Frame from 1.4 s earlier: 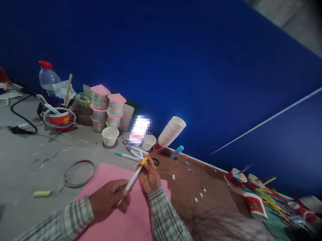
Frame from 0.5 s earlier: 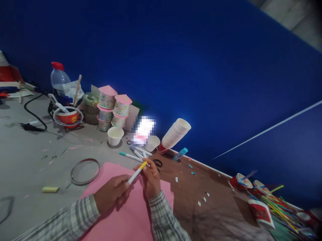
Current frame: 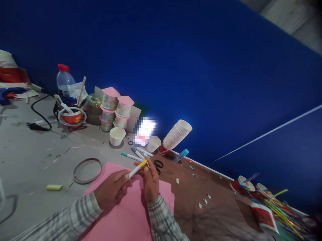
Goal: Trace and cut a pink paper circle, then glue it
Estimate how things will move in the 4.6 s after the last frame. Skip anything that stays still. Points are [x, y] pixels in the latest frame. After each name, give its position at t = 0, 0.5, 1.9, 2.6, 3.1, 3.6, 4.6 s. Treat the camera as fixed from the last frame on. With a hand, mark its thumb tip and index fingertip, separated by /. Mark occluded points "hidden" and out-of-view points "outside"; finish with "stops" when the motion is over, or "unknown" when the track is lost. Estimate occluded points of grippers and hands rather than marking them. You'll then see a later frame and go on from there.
white marker with yellow cap: [135, 171] [113, 149] [110, 158] stops
white marker with grey end: [139, 155] [139, 155] [146, 170] [180, 165] outside [169, 228] [139, 212]
left hand: [130, 174]/[131, 180] [107, 161]/[112, 149] [129, 180]/[126, 188] [130, 187]/[131, 190] [126, 180]/[130, 180] [125, 182]/[131, 179] [125, 179]/[131, 179]
right hand: [146, 167]/[145, 157] [144, 167]/[143, 158] [139, 172]/[136, 172] [178, 162]/[178, 158] outside outside/[151, 214] [131, 207]/[124, 212]

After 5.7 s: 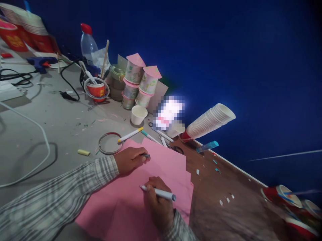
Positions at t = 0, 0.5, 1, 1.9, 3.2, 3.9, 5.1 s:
white marker with grey end: [158, 193] [161, 192] [175, 177] [167, 177] [147, 138] [150, 131] [150, 131]
small grey marker cap: [147, 156] [147, 156] [150, 165] [150, 168] [139, 138] [143, 131] [143, 131]
black-handled scissors: [174, 149] [174, 149] [174, 149] [174, 149] [176, 147] [212, 152] [145, 179]
left hand: [145, 158]/[150, 159] [145, 158]/[149, 159] [150, 167]/[153, 168] [150, 171]/[153, 170] [135, 136]/[140, 133] [148, 153]/[152, 152] [158, 180]/[164, 169]
right hand: [150, 183]/[145, 191] [153, 182]/[147, 191] [173, 173]/[170, 172] [167, 177]/[163, 172] [182, 141]/[182, 140] [223, 157]/[219, 151] [137, 205]/[157, 171]

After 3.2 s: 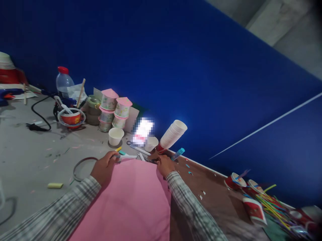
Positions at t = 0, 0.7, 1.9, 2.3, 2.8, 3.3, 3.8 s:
white marker with grey end: [127, 157] [129, 150] stops
small grey marker cap: [118, 158] [122, 151] stops
black-handled scissors: [153, 160] [173, 158] [123, 193] [139, 198] [157, 204] [156, 203] [166, 199]
pink paper sheet: [130, 204] [130, 204] [130, 204] [130, 204] [130, 204] [135, 207] [142, 204]
left hand: [115, 158]/[119, 154] [126, 171]/[131, 169] [134, 191]/[140, 182] [133, 196]/[141, 177] [114, 197]/[113, 188] [126, 196]/[120, 203] [144, 206]/[135, 204]
right hand: [158, 154]/[158, 153] [181, 160]/[179, 156] [117, 223]/[135, 185] unknown

